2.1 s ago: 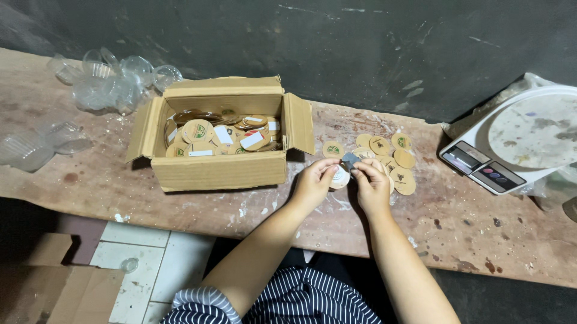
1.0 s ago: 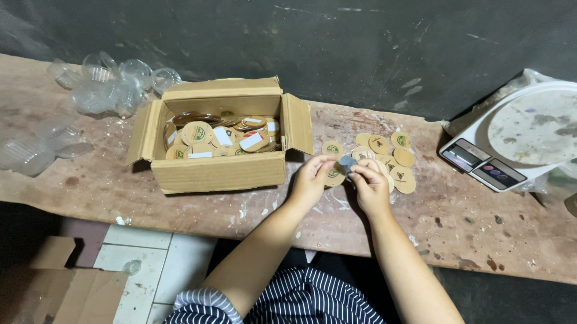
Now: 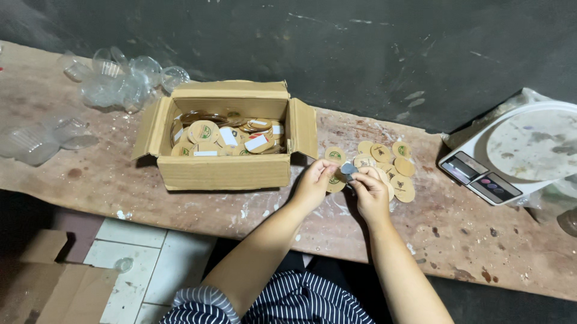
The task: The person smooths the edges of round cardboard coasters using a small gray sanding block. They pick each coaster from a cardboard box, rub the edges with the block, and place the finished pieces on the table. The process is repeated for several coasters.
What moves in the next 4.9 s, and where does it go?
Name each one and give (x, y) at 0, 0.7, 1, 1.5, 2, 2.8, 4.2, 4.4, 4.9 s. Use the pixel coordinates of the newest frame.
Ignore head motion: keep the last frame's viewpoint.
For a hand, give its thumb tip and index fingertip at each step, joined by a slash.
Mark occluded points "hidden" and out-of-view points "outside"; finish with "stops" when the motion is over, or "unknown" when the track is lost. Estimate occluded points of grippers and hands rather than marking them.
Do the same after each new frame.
small gray sanding block: (348, 169) (350, 166) (358, 162) (360, 163) (363, 163) (364, 163) (357, 165) (357, 165) (348, 169)
round cardboard coaster with green logo: (334, 181) (336, 183) (340, 169) (343, 171) (345, 175) (347, 179) (339, 172) stops
left hand: (331, 165)/(337, 164) (334, 185)/(333, 158) (341, 176)/(334, 156) (341, 173)/(339, 157) (341, 176)/(341, 159) (343, 179)/(345, 161) (334, 168)/(337, 163) (344, 175)/(340, 160) (340, 174)/(338, 159)
right hand: (349, 178)/(348, 178) (350, 174)/(350, 172) (357, 171)/(356, 169) (360, 171)/(360, 168) (360, 171)/(360, 168) (361, 171)/(362, 168) (354, 172)/(354, 170) (355, 173)/(355, 170) (350, 176)/(350, 174)

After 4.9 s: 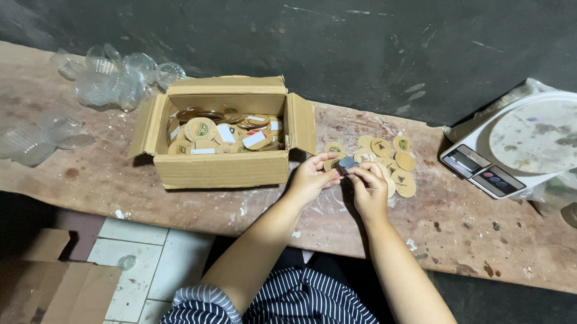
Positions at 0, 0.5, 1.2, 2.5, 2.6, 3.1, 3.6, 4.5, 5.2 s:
small gray sanding block: (347, 165) (359, 157) (357, 159) (356, 161) (356, 161) (363, 161) (356, 159) stops
right hand: (348, 172)/(348, 170) (357, 167)/(358, 164) (357, 168)/(358, 165) (355, 167)/(354, 165) (355, 167)/(355, 166) (359, 166)/(360, 162) (353, 169)/(355, 166) stops

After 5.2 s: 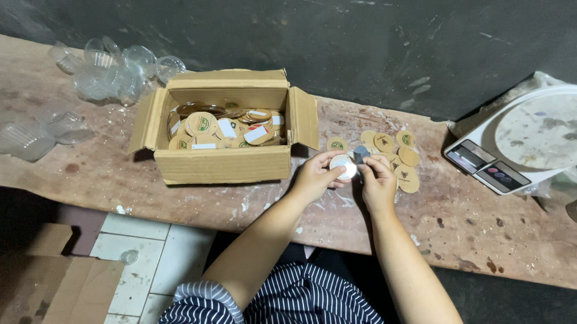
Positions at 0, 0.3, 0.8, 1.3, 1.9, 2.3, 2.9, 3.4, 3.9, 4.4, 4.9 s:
left hand: (344, 167)/(343, 151) (346, 167)/(344, 152) (344, 170)/(345, 154) (344, 166)/(326, 140) (340, 161)/(340, 148) (341, 162)/(342, 151) (333, 158)/(338, 149) (335, 158)/(341, 149) (336, 161)/(343, 152) (336, 160)/(342, 151) (341, 163)/(346, 155)

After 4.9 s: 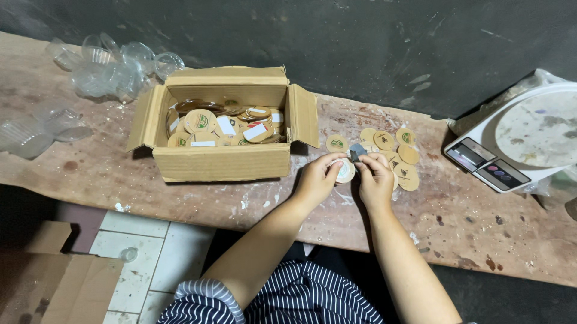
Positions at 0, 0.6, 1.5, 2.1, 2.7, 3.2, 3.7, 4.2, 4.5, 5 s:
small gray sanding block: (357, 152) (355, 153) (358, 153) (354, 153) (369, 153) (385, 152) (423, 154) (405, 151) (392, 152) (389, 153)
round cardboard coaster with green logo: (343, 170) (338, 163) (344, 172) (350, 177) (349, 171) (361, 162) (397, 166) stops
left hand: (341, 161)/(346, 154) (333, 156)/(339, 148) (342, 164)/(346, 154) (345, 169)/(339, 144) (345, 165)/(340, 144) (340, 163)/(337, 145) (340, 166)/(337, 148) (328, 170)/(333, 170) (206, 123)/(193, 103) (205, 129)/(203, 114)
right hand: (357, 161)/(357, 159) (353, 163)/(354, 161) (357, 162)/(357, 160) (355, 162)/(354, 159) (361, 162)/(370, 151) (374, 158)/(382, 150) (410, 160)/(423, 153) (393, 158)/(405, 147) (386, 163)/(394, 148) (385, 163)/(393, 148)

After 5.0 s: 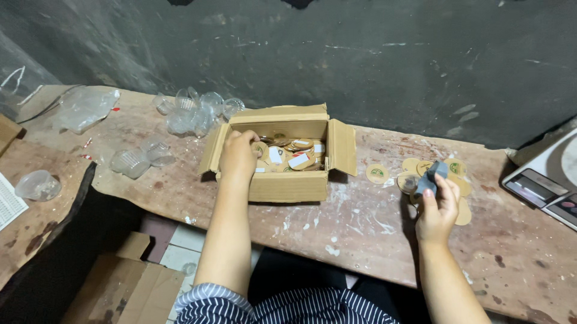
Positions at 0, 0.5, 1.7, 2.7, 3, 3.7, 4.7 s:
small gray sanding block: (431, 179) (431, 181) (422, 178) (403, 183) (393, 182) (400, 180) (405, 179)
round cardboard coaster with green logo: (259, 149) (323, 182) (385, 185) (375, 181) (377, 184) (382, 189) (382, 185)
left hand: (258, 156)/(257, 144) (322, 163)/(319, 152) (390, 191)/(385, 167) (382, 180)/(375, 165) (382, 180)/(380, 166) (385, 185)/(384, 171) (392, 192)/(382, 171)
right hand: (427, 189)/(436, 175) (430, 184)/(434, 181) (422, 179)/(423, 176) (400, 188)/(403, 182) (392, 191)/(392, 187) (398, 188)/(397, 187) (405, 190)/(402, 186)

